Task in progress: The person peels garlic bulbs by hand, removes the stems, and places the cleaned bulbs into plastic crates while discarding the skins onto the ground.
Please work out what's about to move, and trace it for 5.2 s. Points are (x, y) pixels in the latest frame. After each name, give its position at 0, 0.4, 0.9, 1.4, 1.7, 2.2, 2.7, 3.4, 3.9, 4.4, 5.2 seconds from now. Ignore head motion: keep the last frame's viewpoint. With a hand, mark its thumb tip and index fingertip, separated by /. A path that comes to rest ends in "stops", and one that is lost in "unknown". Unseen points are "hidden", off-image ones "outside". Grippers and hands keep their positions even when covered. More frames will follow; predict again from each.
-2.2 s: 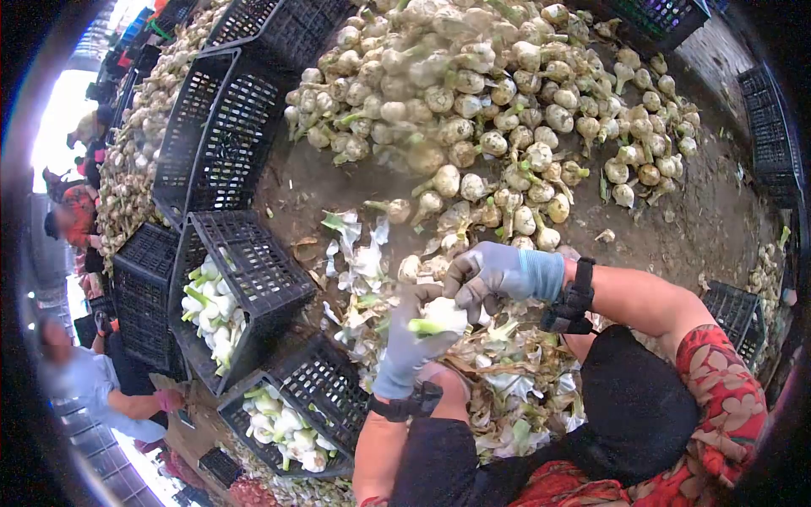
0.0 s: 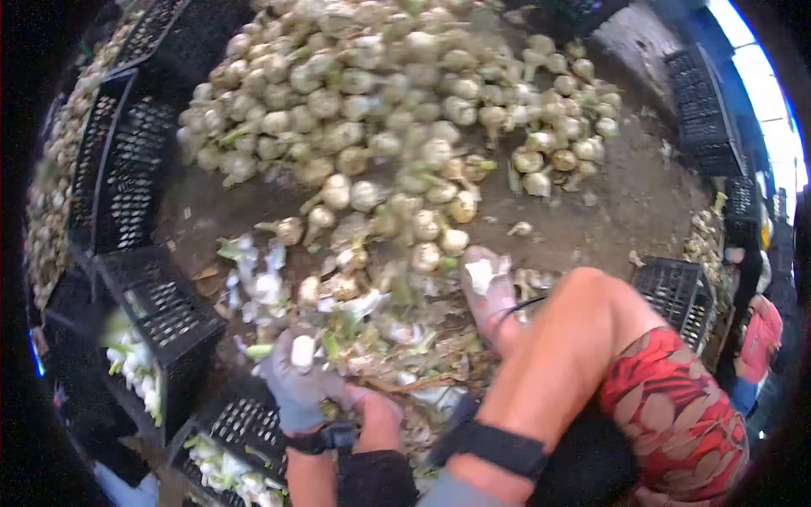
peeled white garlic bulb with green stem: hidden hidden (317, 350) (339, 357) (340, 359) (333, 359) (337, 355) (338, 383) (332, 353) (333, 363) (331, 366)
garlic bulb with long stem: (309, 292) (308, 299) (307, 312) (310, 318) (316, 312) (323, 308) (324, 301) (348, 334) (315, 301) (332, 312) (332, 317)

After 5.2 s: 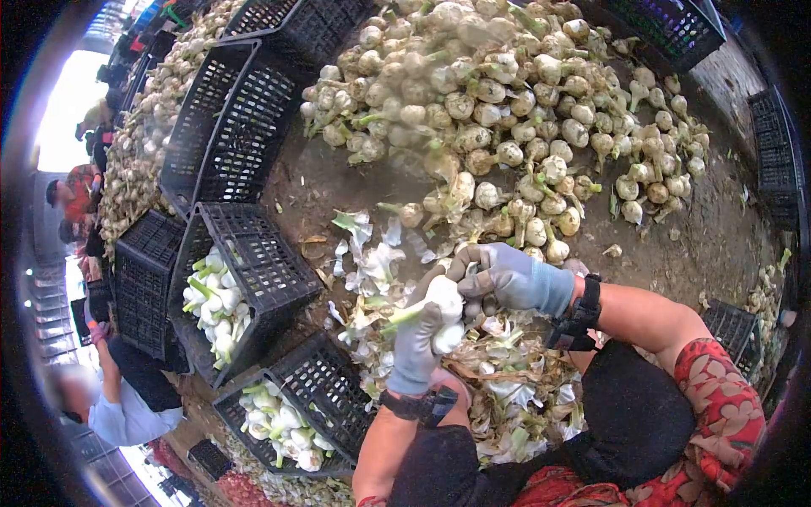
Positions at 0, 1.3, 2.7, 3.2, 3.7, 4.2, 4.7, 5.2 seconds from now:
garlic bulb with long stem: (442, 298) (450, 297) (187, 273) stops
garlic bulb with green stem: hidden hidden (397, 283) (422, 288) (430, 301) (432, 298) stops
left hand: (433, 309)/(444, 279) (420, 300)/(454, 283) (404, 281)/(392, 266) (446, 303)/(400, 285) (446, 308)/(421, 289) (439, 305)/(418, 287) (406, 289)/(432, 278) (427, 300)/(430, 268)
right hand: (461, 285)/(453, 285) (467, 302)/(463, 303) (480, 310)/(483, 294) (434, 274)/(434, 280) (449, 302)/(429, 294) (449, 286)/(436, 283) (465, 297)/(446, 292) (467, 312)/(460, 311)

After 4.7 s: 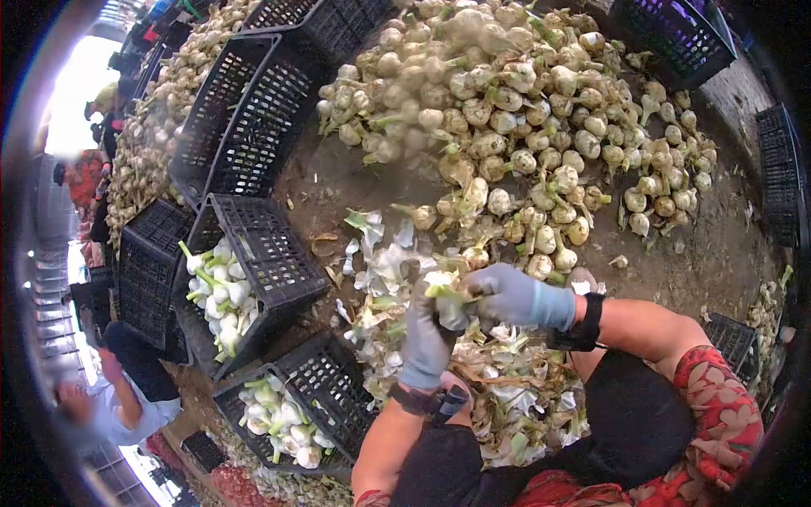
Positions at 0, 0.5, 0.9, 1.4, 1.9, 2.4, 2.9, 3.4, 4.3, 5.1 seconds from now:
garlic bulb with green stem: (440, 289) (444, 293) (464, 314) (400, 304) (393, 299) (414, 288) (423, 303) (446, 317) (459, 336) (459, 325)
large garlic bulb with green stem: (475, 259) (475, 259) (475, 259) (475, 259) (475, 259) (475, 259) (469, 251) (446, 283) (455, 299) (461, 288)
left hand: (420, 289)/(445, 280) (442, 301)/(443, 270) (446, 311)/(465, 277) (379, 294)/(405, 264) (377, 288)/(394, 263) (390, 280)/(412, 258) (405, 288)/(416, 280) (464, 298)/(436, 267) (444, 307)/(455, 286) (469, 297)/(447, 268)
right hand: (478, 300)/(460, 294) (478, 314)/(471, 314) (510, 235)/(505, 237) (498, 330)/(482, 311) (482, 365)/(470, 345) (437, 361)/(433, 349) (479, 272)/(463, 261) (456, 272)/(450, 271) (468, 286)/(471, 295) (478, 278)/(478, 272)

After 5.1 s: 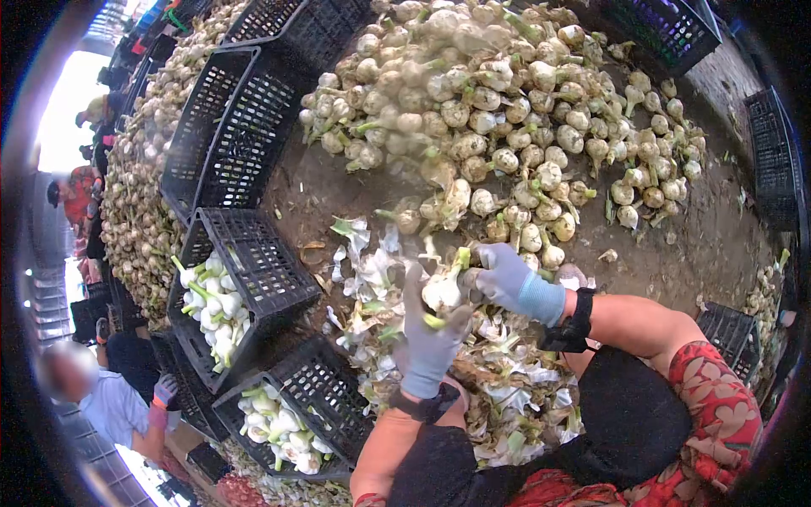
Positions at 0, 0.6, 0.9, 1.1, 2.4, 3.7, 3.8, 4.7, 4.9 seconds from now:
garlic bulb with green stem: (442, 328) (434, 332) (449, 353) (441, 349) (432, 361) (431, 338) (428, 340) (455, 342) (450, 347)
large garlic bulb with green stem: (442, 292) (437, 291) (459, 316) (448, 311) (448, 334) (423, 300) (421, 300) (440, 307) (444, 309)
left hand: (450, 301)/(428, 272) (418, 300)/(435, 283) (452, 331)/(459, 292) (443, 329)/(447, 292) (427, 339)/(449, 308) (420, 313)/(435, 296) (411, 312)/(431, 298) (438, 310)/(445, 296) (434, 317)/(451, 301)
right hand: (459, 281)/(459, 274) (466, 287)/(454, 290) (483, 267)/(474, 247) (471, 295)/(453, 258) (465, 316)/(464, 318) (473, 272)/(472, 263) (479, 265)/(474, 255) (449, 291)/(449, 281) (453, 280)/(456, 286)

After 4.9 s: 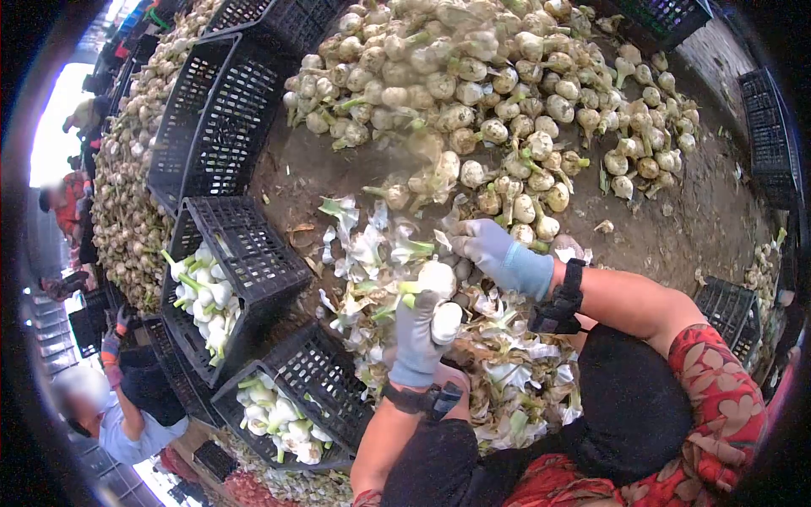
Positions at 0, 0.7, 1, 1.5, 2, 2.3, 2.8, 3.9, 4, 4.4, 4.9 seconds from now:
garlic bulb with green stem: (445, 322) (446, 318) (456, 317) (451, 315) (443, 315) (447, 321) (445, 303) (442, 306) (440, 307) (434, 302) (398, 307)
large garlic bulb with green stem: (436, 281) (428, 273) (452, 273) (441, 270) (433, 266) (441, 275) (452, 260) (419, 266) (418, 266) (406, 264) (369, 275)
left hand: (426, 291)/(443, 274) (439, 285)/(425, 265) (461, 287)/(447, 261) (449, 284)/(443, 259) (443, 278)/(436, 257) (452, 290)/(436, 264) (468, 283)/(430, 246) (399, 274)/(427, 267) (402, 277)/(424, 267) (389, 280)/(408, 263) (325, 282)/(363, 263)
right hand: (444, 252)/(448, 259) (445, 276)/(440, 266) (462, 237)/(453, 229) (465, 277)/(437, 260) (447, 274)/(431, 256) (446, 272)/(438, 262) (446, 224)/(448, 227) (416, 275)/(430, 245) (418, 267)/(428, 252) (425, 266)/(423, 256) (469, 261)/(467, 252)

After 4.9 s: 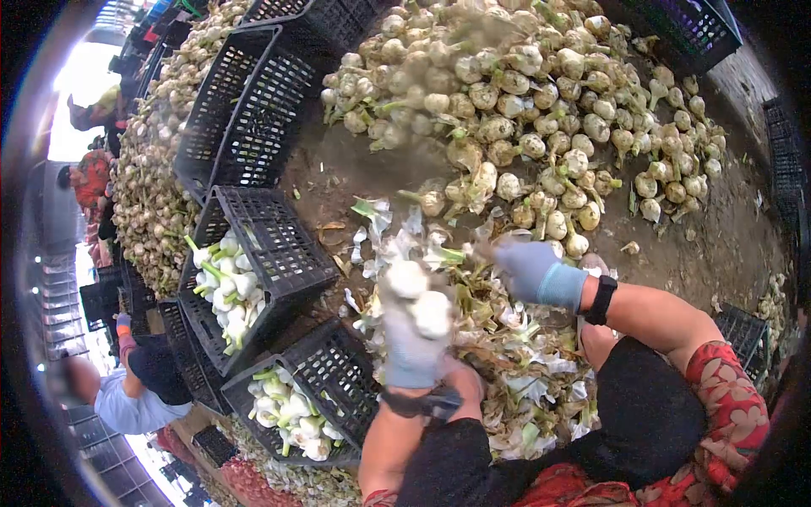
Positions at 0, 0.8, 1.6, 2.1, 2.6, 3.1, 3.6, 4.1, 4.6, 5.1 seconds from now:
small garlic bulb with long stem: (431, 202) (423, 208) (478, 269) (490, 279) (460, 269) (461, 276) (477, 286) (477, 292) (471, 290) (475, 308)
left hand: (361, 284)/(400, 268) (434, 213)/(419, 201) (494, 283)/(468, 250) (506, 290)/(473, 253) (478, 272)/(455, 246) (467, 273)/(466, 255) (445, 277)/(503, 274) (457, 281)/(493, 279) (452, 274)/(474, 265) (470, 290)/(472, 260)
right hand: (502, 273)/(501, 264) (531, 279)/(533, 270) (493, 254)/(486, 259) (508, 264)/(492, 246) (501, 259)/(493, 240) (506, 277)/(490, 261) (506, 273)/(497, 278) (522, 254)/(509, 256) (487, 298)/(488, 272) (514, 254)/(521, 243)

